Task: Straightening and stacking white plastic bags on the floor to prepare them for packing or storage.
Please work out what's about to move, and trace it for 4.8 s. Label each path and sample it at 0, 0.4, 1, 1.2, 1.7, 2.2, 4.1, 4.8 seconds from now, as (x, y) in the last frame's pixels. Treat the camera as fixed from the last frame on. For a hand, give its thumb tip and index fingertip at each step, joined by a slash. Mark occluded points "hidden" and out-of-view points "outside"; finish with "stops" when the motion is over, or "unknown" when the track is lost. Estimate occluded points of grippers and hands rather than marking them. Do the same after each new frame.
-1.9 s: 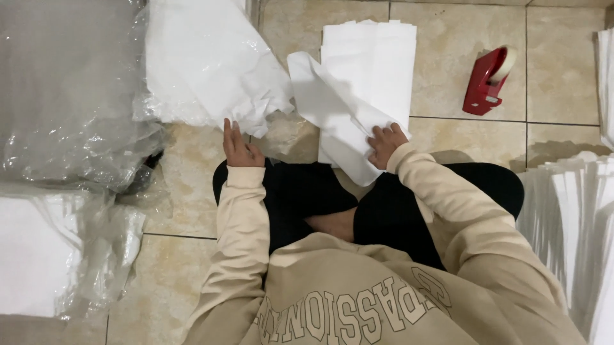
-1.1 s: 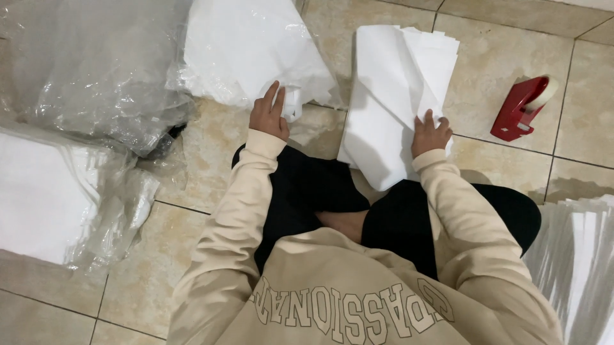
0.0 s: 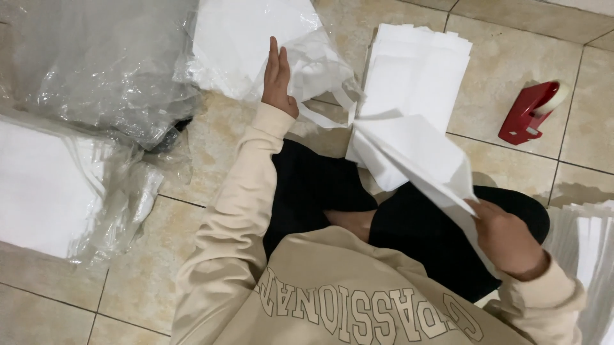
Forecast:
white fabric bag: (430, 171) (386, 147) (329, 94) (323, 74) (293, 52) (290, 51) (288, 41) (295, 18)
clear plastic packing sleeve: (276, 53) (276, 51) (297, 62) (300, 63) (289, 47) (287, 47) (285, 38) (288, 25)
left hand: (284, 98)/(284, 48) (287, 102)/(291, 53) (305, 122)/(312, 74) (314, 131)/(324, 85) (327, 128)/(330, 96) (306, 136)/(318, 108) (291, 123)/(296, 96) (294, 123)/(301, 105)
right hand: (479, 217)/(464, 199) (427, 198)/(418, 180) (364, 150)/(363, 137) (352, 136)/(353, 123) (320, 110)/(320, 89) (324, 85)/(329, 66) (319, 84)/(320, 87) (329, 55)/(355, 54)

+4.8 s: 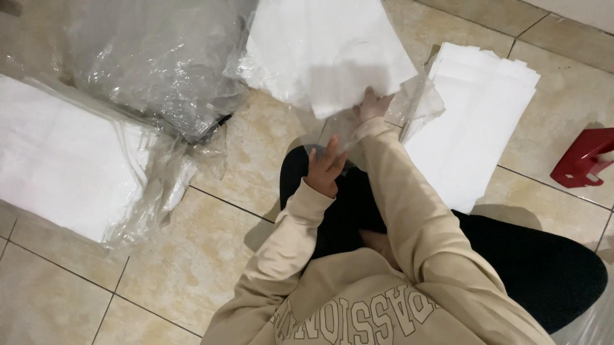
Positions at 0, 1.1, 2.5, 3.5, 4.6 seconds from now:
white fabric bag: (345, 53) (325, 48) stops
white fabric bag: (468, 127) (468, 127) (460, 147) (476, 157) (465, 155)
clear plastic packing sleeve: (341, 65) (329, 57) (328, 55) (329, 58) (325, 51)
left hand: (332, 160)/(344, 146) (328, 148)/(325, 117) (322, 151)/(317, 123) stops
right hand: (372, 86)/(398, 87) (351, 129)/(352, 113) (486, 179)/(500, 178) (430, 186)/(439, 164) (484, 142)/(530, 150)

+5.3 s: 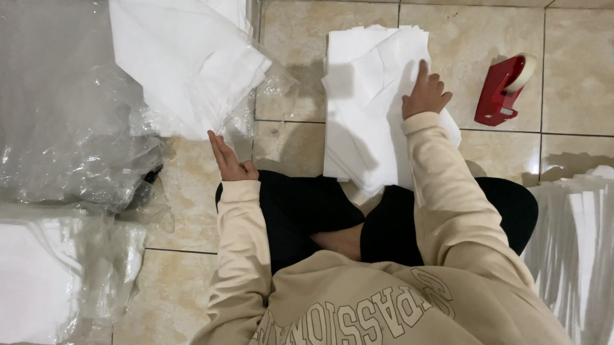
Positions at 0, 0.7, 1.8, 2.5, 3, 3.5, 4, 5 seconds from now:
white fabric bag: (384, 110) (370, 121) (377, 131) (372, 128) (371, 130) (347, 131) (314, 166) (259, 153)
clear plastic packing sleeve: (197, 65) (199, 68) (200, 68) (203, 73) (201, 76) (200, 79) (200, 80) (173, 92)
left hand: (239, 161)/(216, 136) (240, 162)/(218, 137) (241, 160)/(219, 137) (241, 163)/(220, 138) (241, 165)/(220, 139) (242, 163)/(224, 142) (247, 163)/(229, 139) (229, 165)/(229, 144)
right hand: (406, 99)/(423, 68) (369, 127)/(362, 117) (360, 145)/(350, 130) (364, 145)/(346, 132) (363, 151)/(342, 138) (369, 149)/(340, 131) (327, 171)/(303, 160) (289, 161)/(246, 153)

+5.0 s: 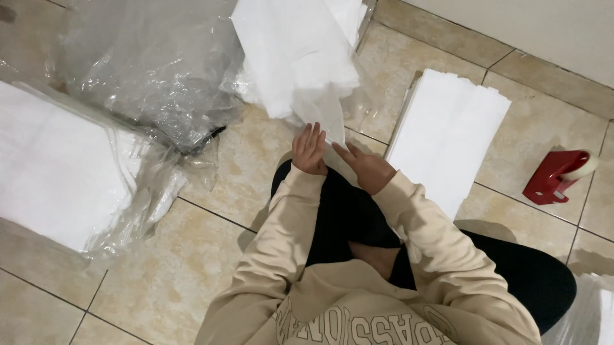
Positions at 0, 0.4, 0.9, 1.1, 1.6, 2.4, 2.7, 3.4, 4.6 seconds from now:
white fabric bag: (341, 149) (343, 142) (336, 122) (331, 111) (324, 101) (335, 114) (333, 113) (328, 115) (341, 111)
clear plastic packing sleeve: (302, 65) (305, 68) (310, 65) (309, 65) (309, 61) (320, 68) (318, 67) (310, 66) (323, 79)
left hand: (317, 149)/(328, 129) (318, 139)/(328, 130) (323, 141)/(329, 130) (327, 139)/(333, 135) (330, 143)/(336, 136) (319, 154)/(332, 138) (321, 152)/(333, 137) (326, 158)/(343, 144) (322, 145)/(334, 132)
right hand: (363, 166)/(332, 144) (364, 169)/(339, 139) (351, 144)/(331, 122) (343, 134)/(327, 115) (321, 95)/(329, 82) (359, 122)/(361, 94) (353, 121)/(353, 82) (352, 106)/(342, 68) (379, 149)/(386, 132)

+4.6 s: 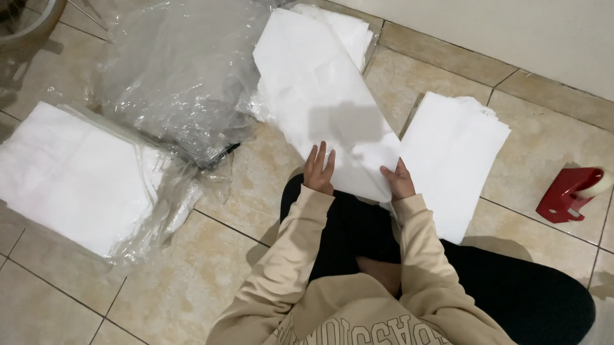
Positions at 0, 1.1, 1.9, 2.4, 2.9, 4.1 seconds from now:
white fabric bag: (343, 129) (323, 93) (317, 80) (320, 77) (317, 71) (328, 68)
clear plastic packing sleeve: (324, 101) (317, 89) (312, 83) (309, 82) (311, 81) (322, 79)
left hand: (324, 163)/(335, 151) (326, 162)/(334, 143) (316, 159)/(327, 139) (317, 162)/(328, 142) (321, 168)/(328, 150) (334, 152)/(338, 145)
right hand: (382, 166)/(389, 149) (354, 129)/(372, 119) (348, 122)/(361, 126) (346, 123)/(353, 125) (341, 110)/(361, 123) (341, 114)/(354, 116)

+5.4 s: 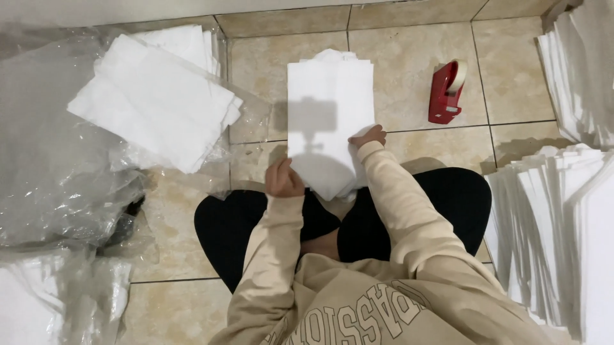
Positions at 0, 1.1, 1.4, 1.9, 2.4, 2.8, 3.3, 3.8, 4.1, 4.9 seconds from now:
white fabric bag: (331, 125) (329, 107) (319, 107) (339, 113) (334, 130) (336, 127) (343, 121) (330, 129) (315, 135) (297, 171)
left hand: (284, 170)/(287, 158) (342, 111)/(320, 100) (310, 117)/(308, 99) (301, 122)/(293, 113) (309, 148)/(293, 130) (329, 144)/(318, 118) (352, 149)/(340, 123) (310, 107)/(300, 112) (300, 101)/(288, 110) (284, 157)/(301, 156)
right hand: (352, 138)/(375, 131) (331, 135)/(335, 121) (333, 131)/(335, 122) (375, 109)/(374, 101) (364, 141)/(372, 123) (343, 117)/(350, 110) (340, 122)/(343, 114) (348, 123)/(342, 114) (340, 134)/(334, 118) (334, 153)/(312, 153)

